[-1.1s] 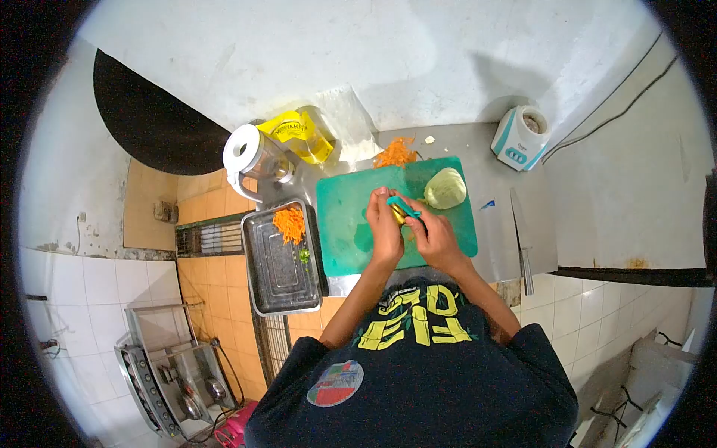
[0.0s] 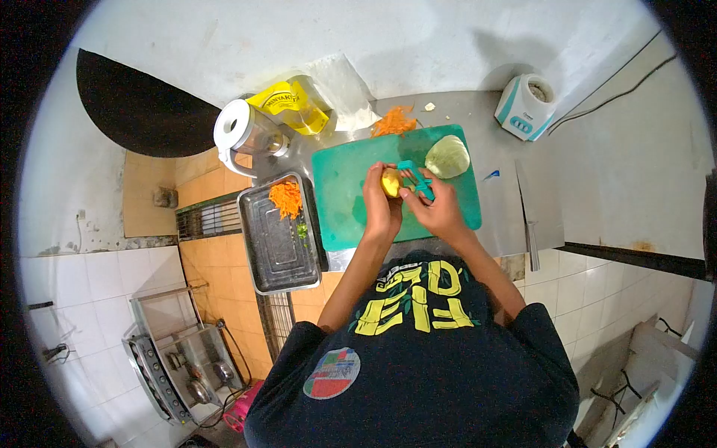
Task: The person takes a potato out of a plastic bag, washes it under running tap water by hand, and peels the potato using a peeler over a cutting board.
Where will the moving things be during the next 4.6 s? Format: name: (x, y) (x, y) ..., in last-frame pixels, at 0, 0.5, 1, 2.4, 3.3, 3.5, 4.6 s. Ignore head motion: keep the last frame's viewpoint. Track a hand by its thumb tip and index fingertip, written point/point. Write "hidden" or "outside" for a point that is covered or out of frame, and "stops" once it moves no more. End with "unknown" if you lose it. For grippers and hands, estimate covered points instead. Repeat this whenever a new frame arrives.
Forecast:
left hand: (379, 166)/(387, 167) (379, 167)/(381, 165) (382, 165)/(381, 164) (373, 175)/(375, 161) (424, 190)/(401, 165) (423, 187)/(401, 170) (420, 177)/(398, 175)

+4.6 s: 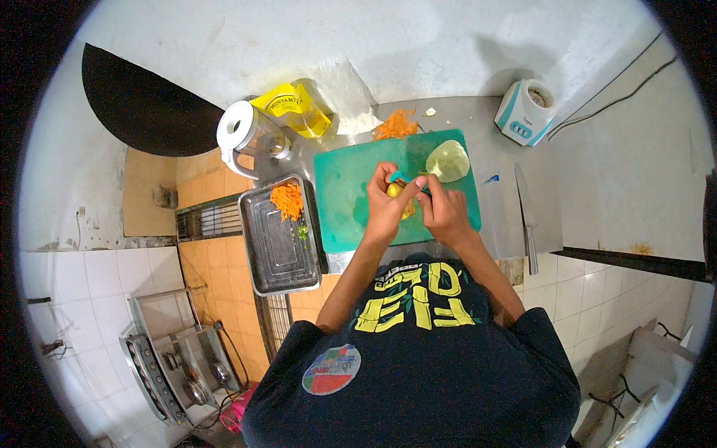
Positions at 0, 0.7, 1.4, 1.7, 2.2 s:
left hand: (421, 180)/(399, 177) (420, 182)/(405, 170) (378, 177)/(382, 176) (381, 177)/(382, 172) (410, 186)/(398, 166)

